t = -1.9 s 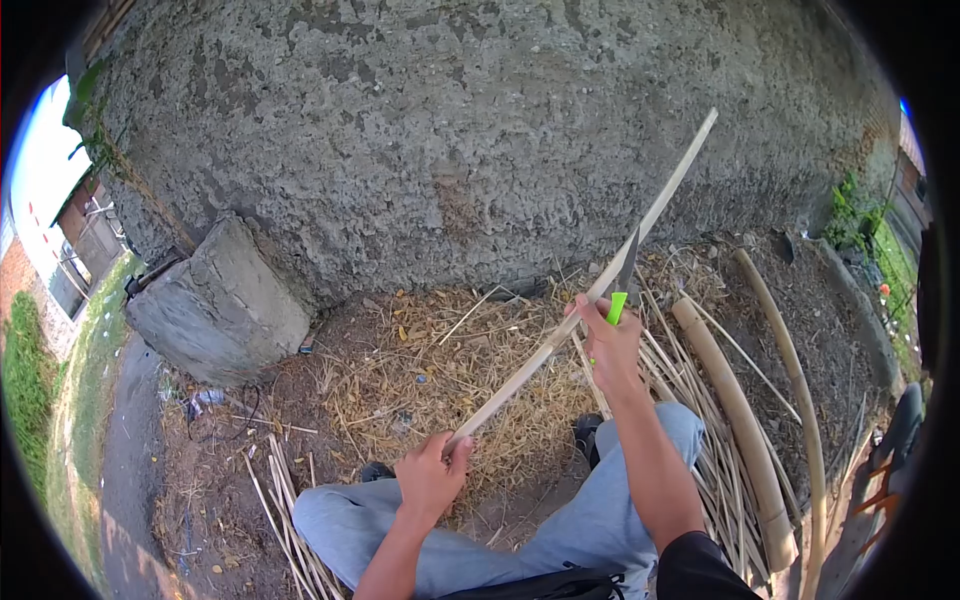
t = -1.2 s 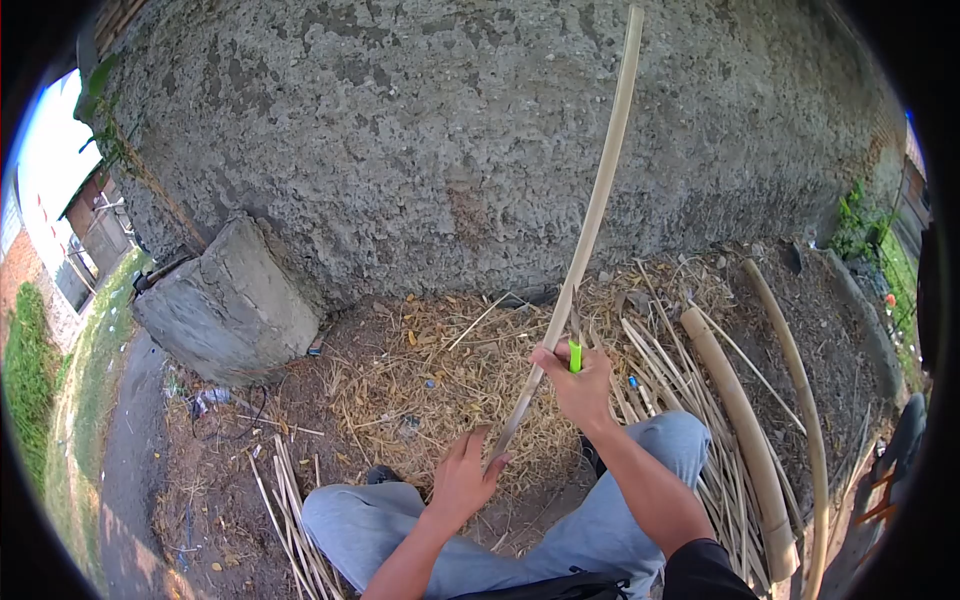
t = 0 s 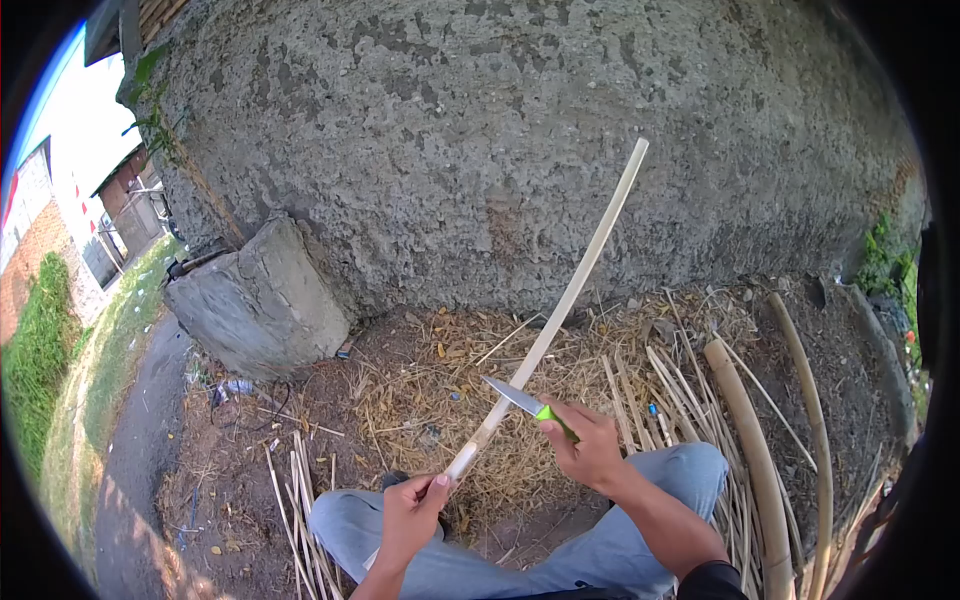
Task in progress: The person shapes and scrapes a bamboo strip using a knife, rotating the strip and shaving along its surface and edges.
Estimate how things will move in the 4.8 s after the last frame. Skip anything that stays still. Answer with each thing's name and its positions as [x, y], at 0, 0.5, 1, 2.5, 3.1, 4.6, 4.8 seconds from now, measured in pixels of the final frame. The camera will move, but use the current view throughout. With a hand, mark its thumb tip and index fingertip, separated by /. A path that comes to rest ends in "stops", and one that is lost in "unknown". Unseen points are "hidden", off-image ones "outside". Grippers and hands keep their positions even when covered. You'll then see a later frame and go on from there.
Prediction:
long bamboo strip: [537, 352] [488, 393] [483, 399] [510, 446] [505, 460] [507, 456] [555, 418]
green-handled knife: [537, 408] [483, 474] [479, 479] [551, 400] [624, 339] [594, 373] [636, 349]
left hand: [444, 477]/[453, 484] [429, 516]/[449, 536] [437, 530]/[451, 540] [443, 570]/[459, 573] [423, 583]/[436, 590] [419, 570]/[420, 576] [441, 545]/[436, 535]
right hand: [544, 424]/[545, 402] [492, 484]/[498, 467] [489, 488]/[497, 473] [554, 407]/[563, 397] [626, 347]/[626, 347] [567, 385]/[562, 389] [600, 366]/[598, 361]

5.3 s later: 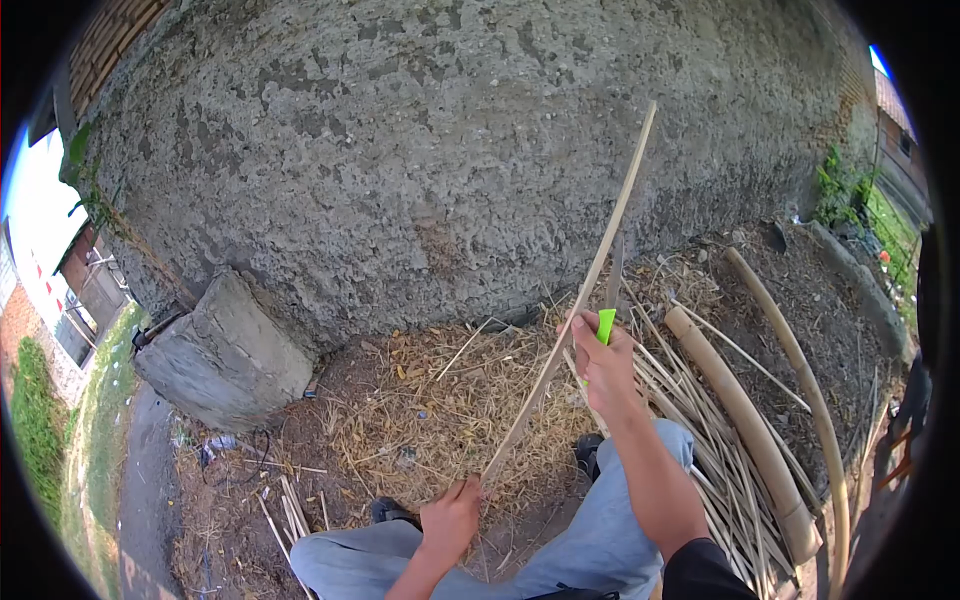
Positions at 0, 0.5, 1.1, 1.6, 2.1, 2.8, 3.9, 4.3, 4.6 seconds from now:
long bamboo strip: [567, 333] [429, 358] [458, 428] [444, 387] [482, 434] [519, 387] [546, 333] [500, 324] [325, 419]
green-handled knife: [609, 307] [489, 376] [479, 423] [447, 473] [511, 399] [541, 367] [547, 367] [508, 396] [481, 432]
left hand: [479, 502]/[472, 486] [337, 490]/[305, 453] [377, 490]/[361, 466] [410, 521]/[404, 518] [413, 525]/[399, 511] [418, 504]/[405, 495] [454, 509]/[435, 497] [415, 504]/[382, 475] [312, 500]/[279, 488]
right hand: [576, 320]/[567, 317] [493, 385]/[483, 365] [497, 420]/[476, 410] [447, 486]/[450, 454] [480, 416]/[482, 412] [511, 387]/[505, 385] [510, 383]/[505, 384] [492, 405]/[485, 406] [490, 440]/[473, 419]

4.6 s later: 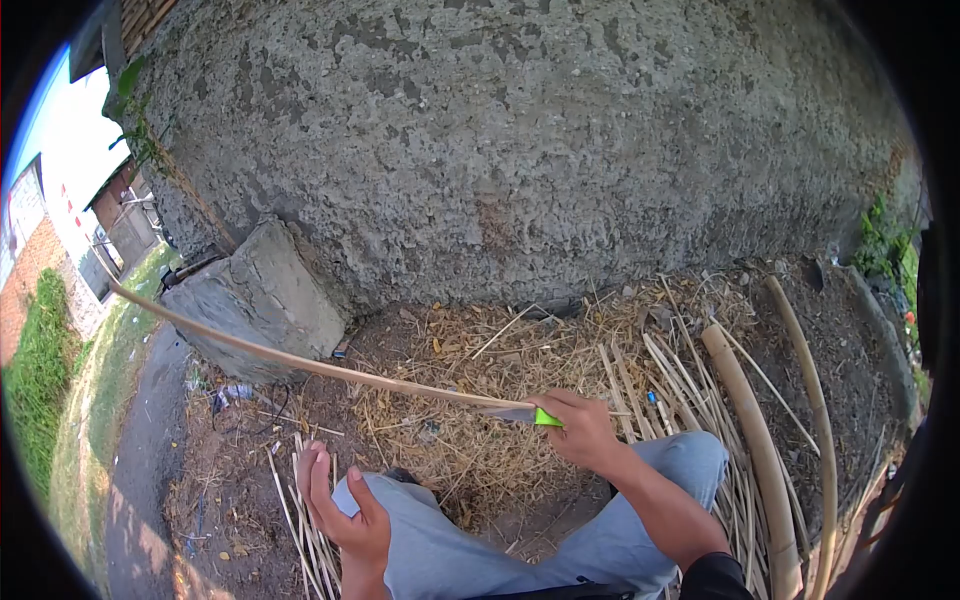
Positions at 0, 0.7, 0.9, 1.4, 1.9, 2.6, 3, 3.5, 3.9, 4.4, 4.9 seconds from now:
long bamboo strip: [375, 382] [473, 420] [471, 420] [485, 425] [483, 433] [483, 447] [482, 467] [466, 471] [479, 476] [478, 491] [472, 482]
green-handled knife: [535, 415] [590, 399] [571, 378] [521, 415] [517, 422] [535, 392] [547, 370] [511, 406] [534, 383] [562, 349] [517, 399]
left hand: [354, 467]/[322, 452] [427, 484]/[420, 465] [437, 488]/[429, 469] [454, 496]/[453, 486] [451, 508]/[453, 506] [448, 534]/[447, 522] [439, 565]/[439, 555] [431, 567]/[436, 567] [440, 579]/[442, 578] [431, 588]/[431, 583] [430, 583]/[431, 577]
right hand: [542, 424]/[531, 401] [555, 392]/[576, 363] [554, 395]/[569, 371] [521, 425]/[534, 410] [518, 429]/[531, 420] [538, 396]/[548, 389] [546, 379]/[555, 373] [516, 416]/[525, 406] [535, 391]/[545, 386] [566, 357]/[574, 357] [526, 410]/[529, 401]

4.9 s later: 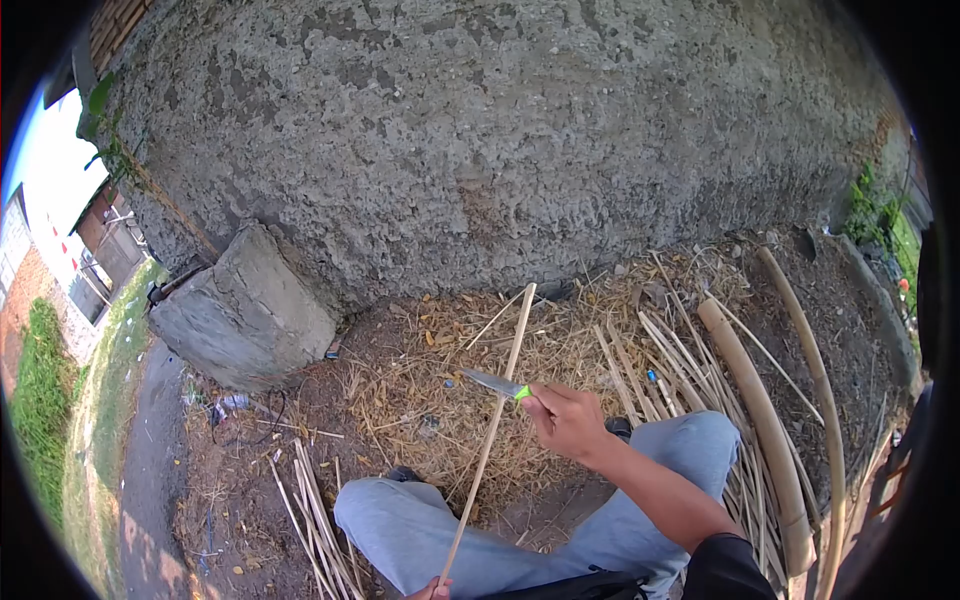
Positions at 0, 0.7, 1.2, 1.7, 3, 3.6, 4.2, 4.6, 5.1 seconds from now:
long bamboo strip: [477, 480] [468, 483] [470, 492] hidden [453, 446] [473, 449] [468, 443] [488, 463] [479, 482]
green-handled knife: [516, 391] [519, 390] [535, 356] hidden [491, 453] [477, 493] [484, 458] [541, 365] [544, 366]
left hand: [443, 587]/[443, 580] [437, 594]/outside outside unknown
right hand: [527, 402]/[529, 393] [527, 397]/[534, 385] [532, 381]/[538, 372] unknown

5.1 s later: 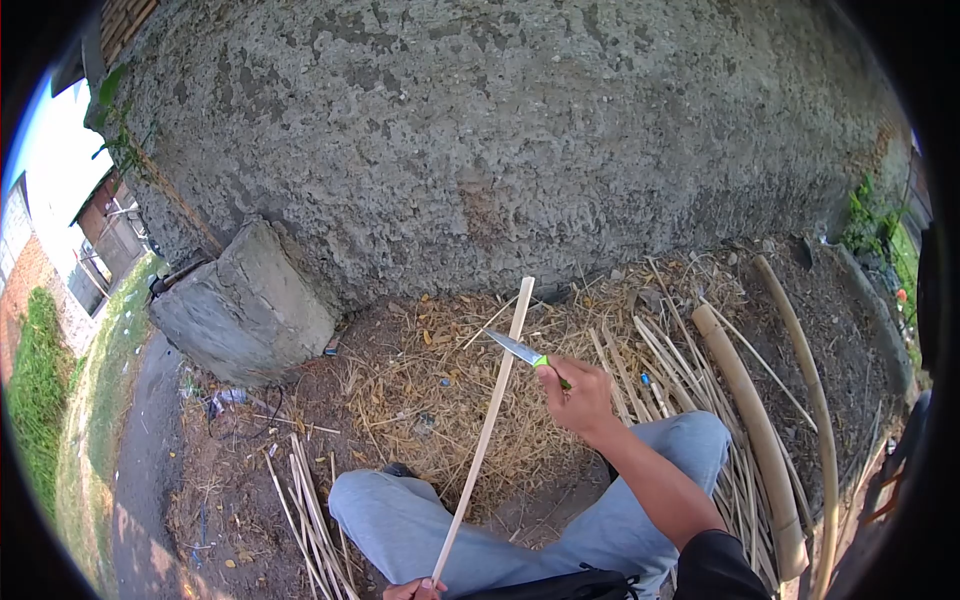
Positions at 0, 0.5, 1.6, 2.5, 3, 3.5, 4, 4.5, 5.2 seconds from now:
long bamboo strip: [473, 472] [469, 489] hidden [465, 477] [469, 482] [473, 488] [477, 495] [480, 498] [489, 492]
green-handled knife: [537, 360] [507, 402] hidden [497, 456] [534, 412] [569, 367] [599, 325] [602, 322] [592, 326]
right hand: [546, 367]/[547, 360] [515, 410]/[519, 399] unknown

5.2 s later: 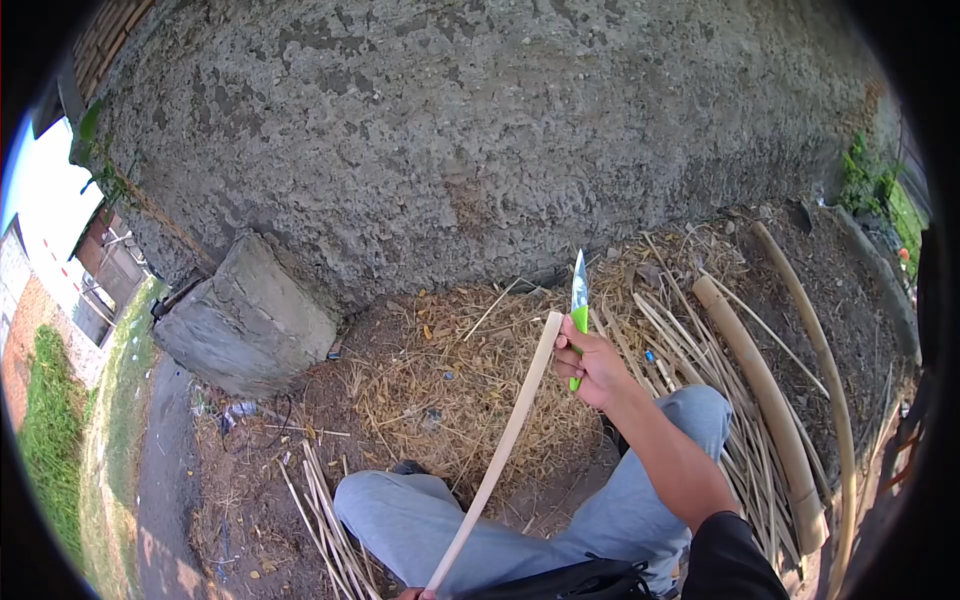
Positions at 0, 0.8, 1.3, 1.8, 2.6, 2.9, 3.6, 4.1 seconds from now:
long bamboo strip: [487, 484] [480, 474] [494, 469] [458, 471] [460, 453] [471, 469] [444, 470] [463, 395]
green-handled knife: [579, 307] [600, 300] [606, 297] [498, 410] [491, 417] [538, 344] [514, 385] [524, 352]
left hand: [428, 593]/[428, 596] [437, 577]/[435, 576] [435, 562]/[433, 563] [422, 563]/[430, 574] [428, 552]/[435, 562] [425, 574]/[431, 584] [424, 563]/[430, 571] [445, 425]/[459, 426]
right hand: [569, 312]/[565, 333] [572, 317]/[571, 310] [571, 320]/[574, 307] [509, 423]/[519, 403] [494, 426]/[508, 414] [532, 362]/[543, 359] [521, 391]/[532, 393] [523, 365]/[531, 365]

